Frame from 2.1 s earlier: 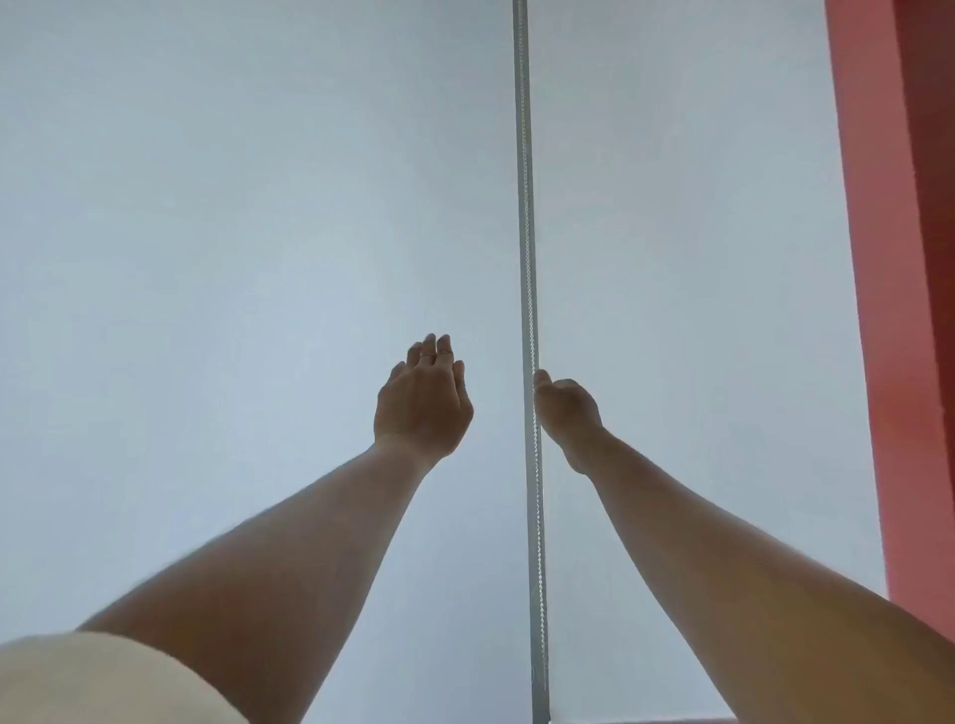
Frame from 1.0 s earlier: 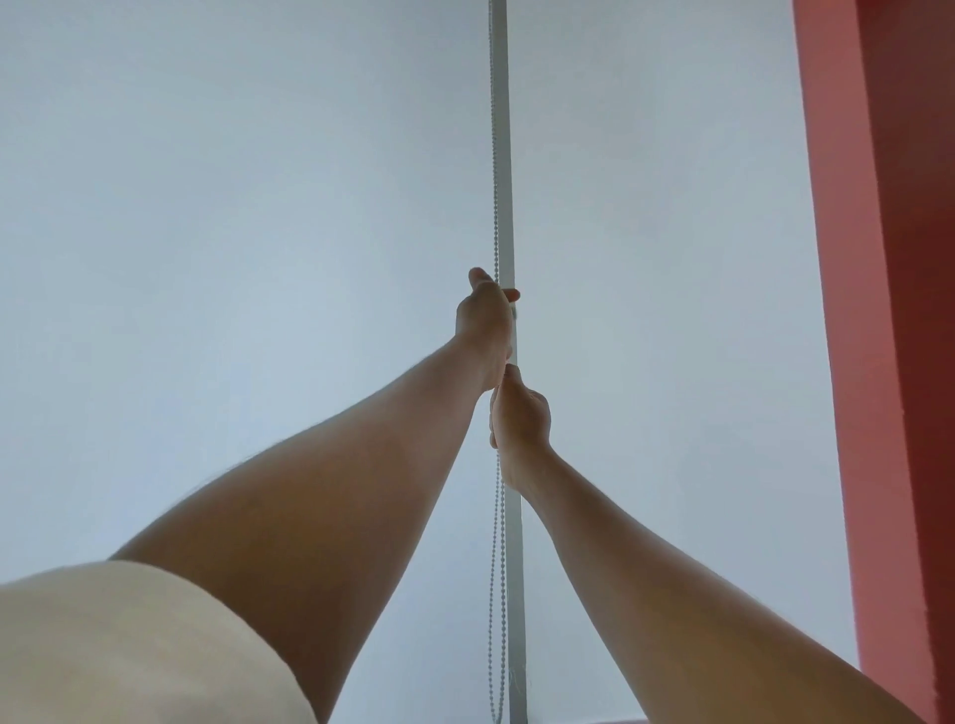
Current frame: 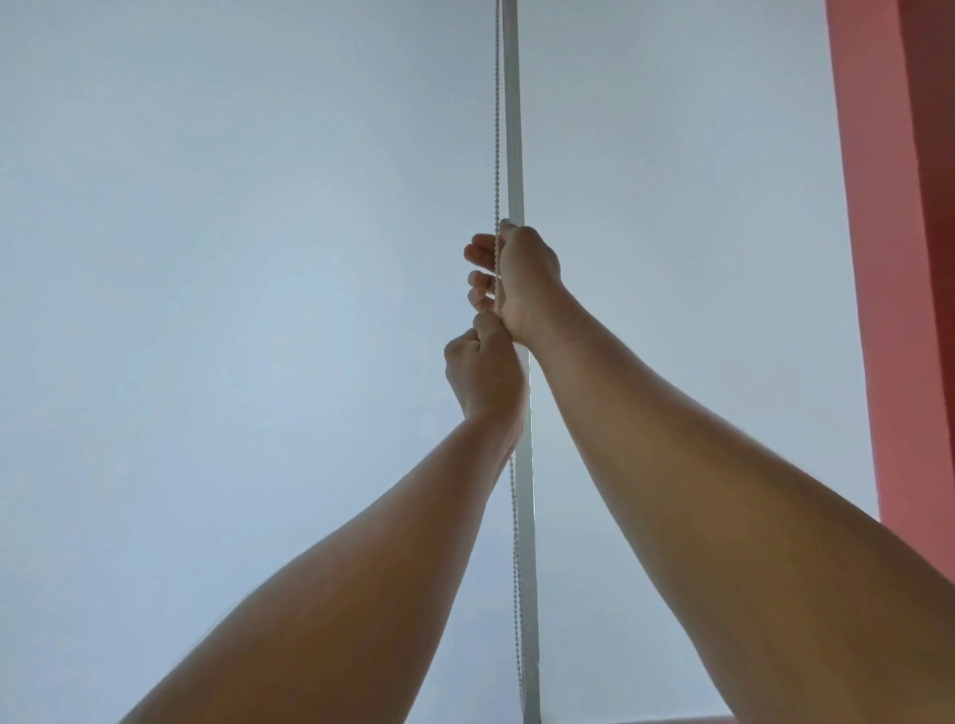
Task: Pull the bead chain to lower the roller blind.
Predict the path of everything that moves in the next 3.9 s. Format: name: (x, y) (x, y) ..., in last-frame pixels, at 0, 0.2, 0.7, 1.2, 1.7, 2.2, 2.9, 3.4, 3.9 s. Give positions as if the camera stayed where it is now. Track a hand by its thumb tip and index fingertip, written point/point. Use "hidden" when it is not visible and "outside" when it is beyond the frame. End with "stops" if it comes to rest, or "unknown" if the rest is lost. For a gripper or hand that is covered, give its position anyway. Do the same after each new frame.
white bead chain loop: (497, 299) (498, 326) (496, 332) (482, 341) (492, 386) (487, 387) (485, 345) (492, 357) (487, 321)
white roller blind: (254, 328) (255, 325) (266, 312) (272, 317) (254, 326) (244, 354) (248, 345) (235, 307) (225, 292)
left hand: (486, 325)/(490, 355) (490, 360)/(479, 384) (477, 368)/(495, 384) (476, 236)/(501, 254) (465, 250)/(500, 303) (475, 407)/(472, 457) (467, 307)/(512, 329) (456, 204)/(477, 257) (475, 337)/(477, 395)
right hand: (500, 237)/(476, 248) (503, 227)/(489, 234) (509, 272)/(509, 304) (487, 326)/(490, 365) (510, 311)/(494, 314) (499, 286)/(485, 296) (490, 341)/(463, 360) (496, 337)/(486, 356) (506, 219)/(473, 235)

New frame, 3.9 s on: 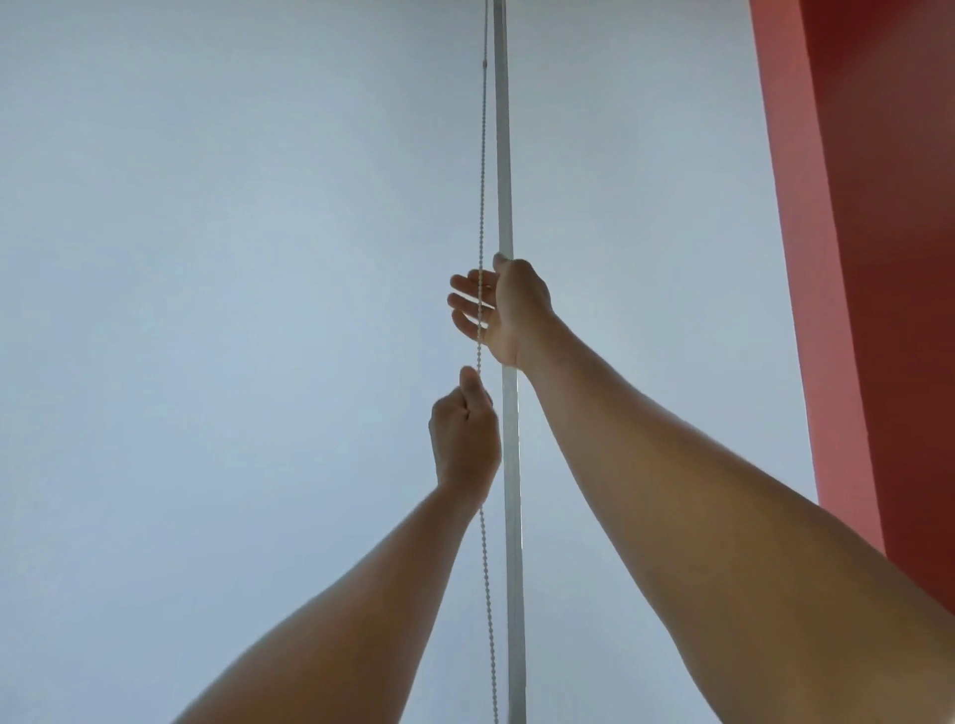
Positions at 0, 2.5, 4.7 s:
white bead chain loop: (479, 355) (477, 296) (471, 390)
white roller blind: (251, 328) (251, 287) (270, 242)
left hand: (469, 370)/(470, 421) (451, 264)/(495, 291) (459, 286)/(482, 293)
right hand: (496, 266)/(468, 279) (481, 304)/(457, 309) (471, 420)/(469, 431)

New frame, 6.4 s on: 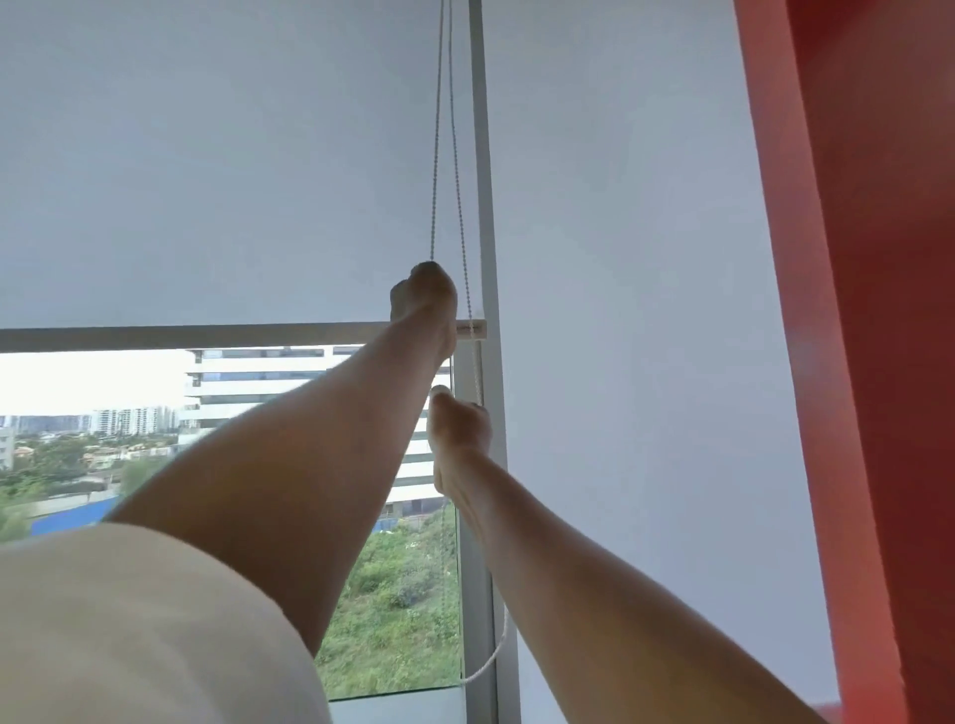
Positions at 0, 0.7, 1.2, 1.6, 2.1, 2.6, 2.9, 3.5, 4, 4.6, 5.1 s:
white bead chain loop: (452, 366) (469, 317) (456, 342) (453, 358) (437, 390) (441, 366) (449, 385) (445, 376) (441, 319) (456, 358) (443, 371)
white roller blind: (239, 167) (240, 174) (209, 154) (232, 141) (226, 144) (221, 138) (221, 129) (241, 114) (246, 101) (226, 82) (231, 63)
left hand: (411, 269)/(420, 275) (459, 332)/(485, 355) (439, 347)/(461, 371) (422, 406)/(451, 418) (420, 283)/(438, 322) (436, 373)/(446, 427) (440, 387)/(451, 415) (422, 271)/(457, 288) (423, 328)/(457, 368) (428, 354)/(461, 379) (420, 276)/(451, 300)
right hand: (439, 399)/(428, 417) (483, 285)/(464, 279) (464, 250)/(455, 261) (458, 379)/(430, 400) (445, 411)/(432, 415) (453, 288)/(427, 289) (462, 278)/(449, 306) (439, 381)/(437, 420) (470, 294)/(441, 307) (464, 284)/(459, 310) (434, 381)/(441, 411)

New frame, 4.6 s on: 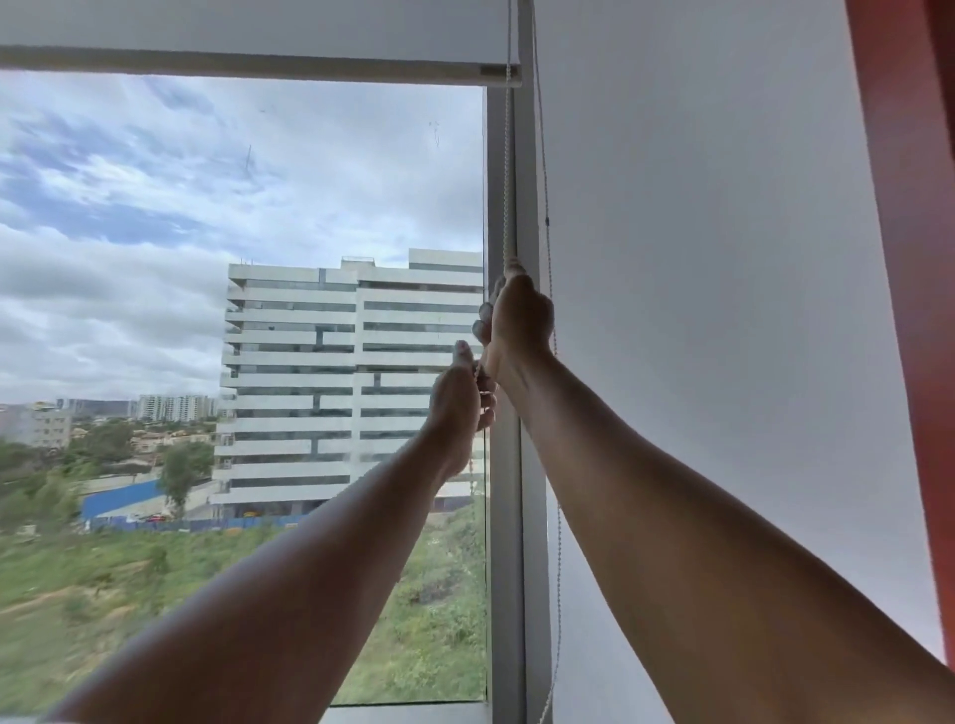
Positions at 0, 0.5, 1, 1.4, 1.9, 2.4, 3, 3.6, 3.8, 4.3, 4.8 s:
white bead chain loop: (497, 351) (481, 365) (484, 331) (486, 306) (488, 365) (495, 307) (504, 407) (522, 491) (517, 503) (518, 523) (493, 534)
white roller blind: (258, 36) (265, 17) (294, 32) (262, 5) outside hidden hidden hidden hidden hidden hidden
left hand: (465, 346)/(500, 374) (460, 261)/(492, 288) (467, 313)/(497, 356) (469, 296)/(501, 343) (481, 386)/(487, 427) (454, 337)/(499, 361) (479, 436)/(515, 436) (510, 591)/(534, 628) (510, 654)/(525, 686) (513, 712)/outside (487, 709)/outside
right hand: (508, 269)/(503, 298) (470, 375)/(478, 408) (499, 354)/(493, 355) (492, 249)/(468, 248) (503, 264)/(486, 270) (501, 306)/(489, 338) (506, 417)/(499, 448) (522, 510)/(520, 544) (517, 523)/(510, 561) (528, 586)/(506, 616) outside

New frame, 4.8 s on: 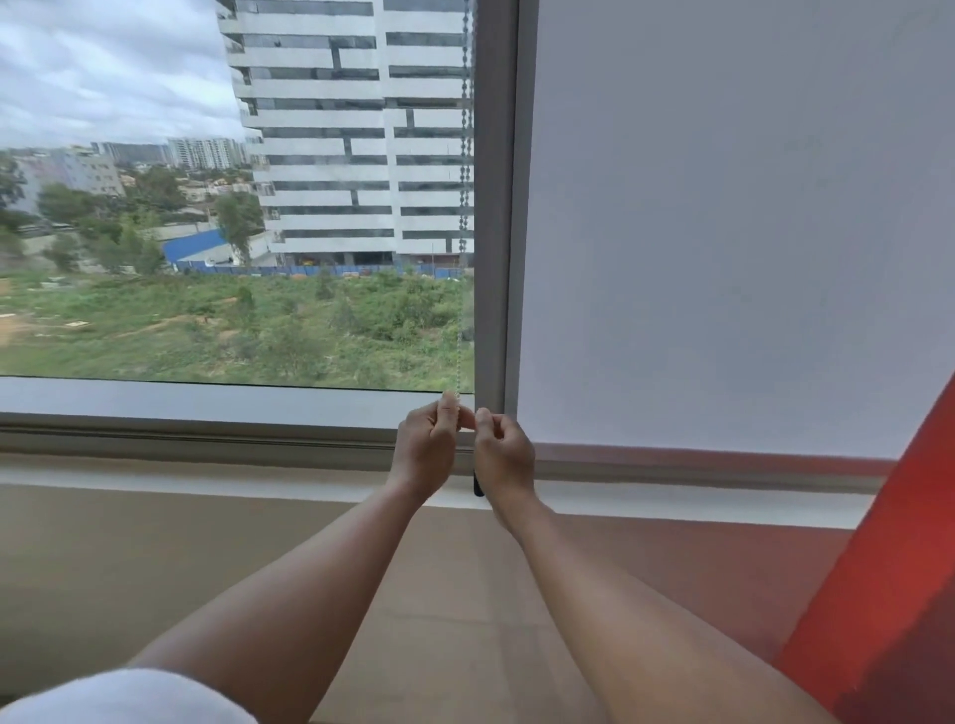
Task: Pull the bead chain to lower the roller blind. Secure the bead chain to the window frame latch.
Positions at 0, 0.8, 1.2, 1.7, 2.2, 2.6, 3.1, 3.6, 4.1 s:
white bead chain loop: (463, 239) (449, 307) (452, 316) (459, 323) (459, 285) (483, 254) (497, 238) (460, 230) (502, 235)
black plastic chain holder: (477, 487) (477, 487) (479, 471) (475, 474) (457, 442) (445, 427) (440, 416) (433, 413) (431, 398)
left hand: (449, 392)/(478, 427) (437, 394)/(445, 421) (442, 387)/(450, 415) (446, 385)/(452, 415) (452, 382)/(461, 414) (449, 383)/(459, 405) (449, 391)/(454, 387) (452, 395)/(435, 362) (456, 395)/(447, 372)
right hand: (486, 408)/(471, 427) (469, 470)/(478, 468) (475, 480)/(489, 470) (472, 476)/(478, 472) (446, 439)/(451, 439) (441, 420)/(444, 409) (431, 405)/(434, 395) (423, 414)/(431, 402) (429, 411)/(429, 392)

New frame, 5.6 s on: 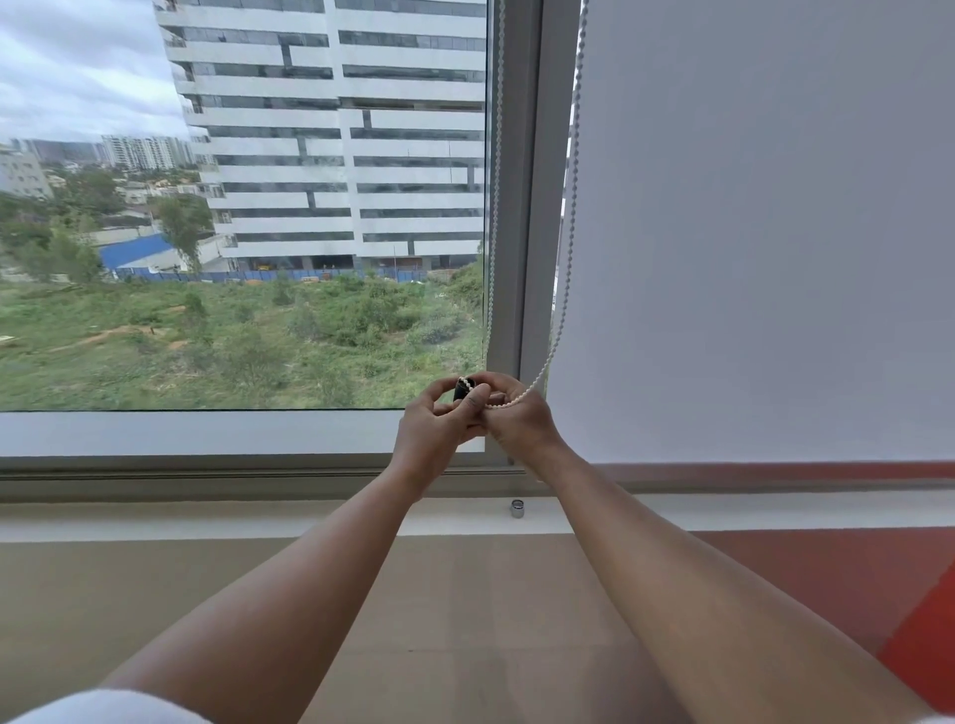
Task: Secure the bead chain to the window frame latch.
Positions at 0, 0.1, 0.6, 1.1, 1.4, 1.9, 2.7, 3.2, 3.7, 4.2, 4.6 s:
white bead chain loop: (533, 239) (541, 239) (532, 242) (516, 261) (518, 283) (536, 322) (527, 331) (559, 303) (574, 254) (533, 226) (540, 218)
black plastic chain holder: (463, 393) (463, 390) (451, 396) (456, 402) (464, 403) (476, 396) (483, 402) (477, 394) (462, 396) (445, 411) (454, 416)
small clear plastic cap: (516, 508) (516, 508) (516, 508) (516, 508) hidden hidden hidden (477, 502) (477, 447) (484, 393) (473, 367)
left hand: (485, 391)/(470, 384) (484, 389)/(470, 382) (471, 387)/(468, 389) (474, 394)/(463, 396) (482, 399)/(472, 398) (494, 397)/(483, 395) (499, 403)/(493, 402) (496, 390)/(488, 389) (482, 385)/(470, 383) (467, 400)/(456, 397) (476, 404)/(465, 401)
right hand: (467, 411)/(468, 389) (469, 409)/(469, 390) (466, 427)/(488, 408) (472, 488)/(482, 478) (502, 500)/(498, 496) (508, 517)/(507, 501) (522, 511)/(512, 516) (478, 506)/(475, 501) (476, 444)/(481, 449) (477, 392)/(498, 390) (472, 361)/(467, 355)

